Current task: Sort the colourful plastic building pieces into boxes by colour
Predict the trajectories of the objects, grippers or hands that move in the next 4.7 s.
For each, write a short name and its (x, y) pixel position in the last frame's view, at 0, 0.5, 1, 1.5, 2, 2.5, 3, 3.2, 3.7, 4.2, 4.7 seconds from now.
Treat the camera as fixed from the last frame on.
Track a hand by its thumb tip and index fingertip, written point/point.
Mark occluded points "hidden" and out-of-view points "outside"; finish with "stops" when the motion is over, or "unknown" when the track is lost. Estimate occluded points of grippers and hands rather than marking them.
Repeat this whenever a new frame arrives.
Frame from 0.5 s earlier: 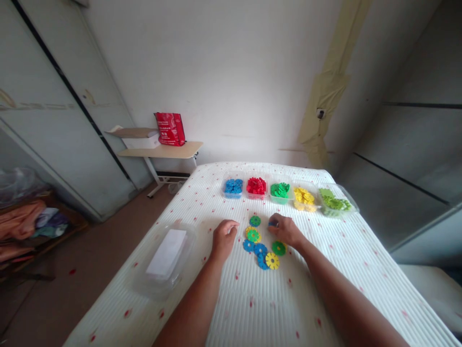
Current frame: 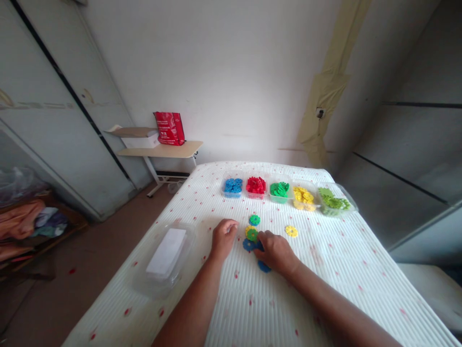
blue snowflake piece: (258, 247) (259, 247) (260, 250) (246, 201) hidden hidden hidden hidden hidden hidden hidden
left hand: (234, 226)/(238, 224) (234, 226)/(238, 225) (234, 226)/(238, 224) (230, 223)/(234, 221) (231, 224)/(235, 222) (255, 221)/(251, 213) (256, 222)/(254, 217) (254, 217)/(251, 212) (254, 241)/(256, 229) stops
right hand: (259, 250)/(260, 243) (262, 251)/(263, 247) (265, 254)/(261, 244) (247, 207)/(246, 200) (252, 195)/(251, 195) (299, 223)/(296, 226) stops

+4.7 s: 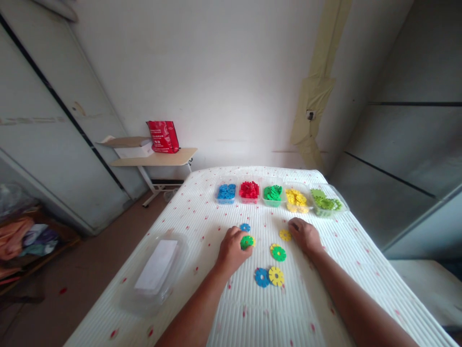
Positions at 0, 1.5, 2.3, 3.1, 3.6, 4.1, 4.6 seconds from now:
yellow snowflake piece: (276, 277) (276, 277) (276, 277) (276, 277) (276, 274) (282, 273) (281, 263)
left hand: (247, 246)/(249, 238) (215, 231)/(221, 229) stops
right hand: (292, 226)/(289, 228) (281, 233)/(284, 229) (249, 251)/(243, 242) (270, 252)/(272, 260) (277, 283)/(272, 274) (280, 281)/(271, 266) (283, 267)/(276, 255)

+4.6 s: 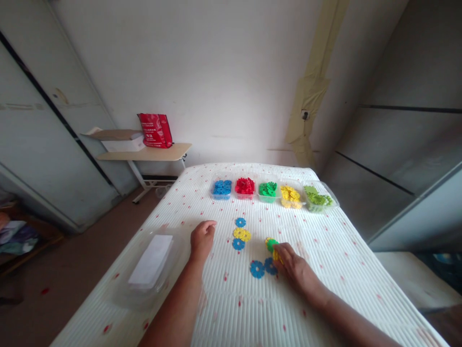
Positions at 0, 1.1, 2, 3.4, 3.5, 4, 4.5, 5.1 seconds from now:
blue snowflake piece: (238, 244) (238, 244) (238, 244) (227, 234) (224, 213) (224, 188) hidden hidden
yellow snowflake piece: (245, 235) (245, 235) (245, 235) (245, 235) (245, 235) (245, 235) (245, 235) (250, 225)
left hand: (212, 227)/(216, 224) (211, 226)/(216, 224) (244, 222)/(241, 217) (227, 238)/(231, 232) (225, 216)/(228, 210) (224, 189)/(223, 187) (213, 227)/(218, 225) (212, 226)/(217, 224)
right hand: (278, 258)/(271, 248) (284, 214)/(280, 214) (281, 233)/(279, 238) (281, 234)/(279, 239) (281, 234)/(279, 239) (281, 234)/(279, 238) (257, 234)/(253, 227) (247, 226)/(246, 219)

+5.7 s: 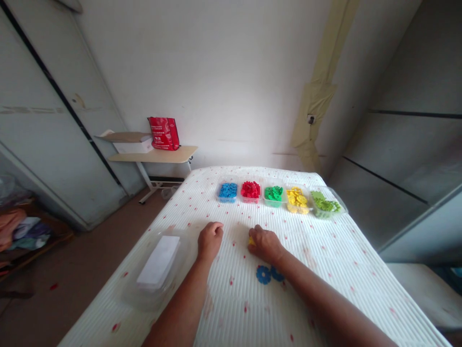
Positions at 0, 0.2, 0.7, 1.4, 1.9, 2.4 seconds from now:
yellow snowflake piece: (250, 242) (262, 237) (291, 200) hidden hidden hidden
yellow snowflake piece: (251, 240) (262, 235) (292, 198) hidden hidden hidden
left hand: (218, 229)/(223, 227) (218, 229)/(223, 227) (219, 229)/(223, 227) (219, 229)/(224, 227) (219, 229)/(223, 227) (273, 263)/(265, 260)
right hand: (253, 245)/(252, 239) (263, 239)/(262, 233) (290, 203)/(287, 196) (283, 256)/(278, 258) (287, 251)/(278, 250) (295, 241)/(289, 241)

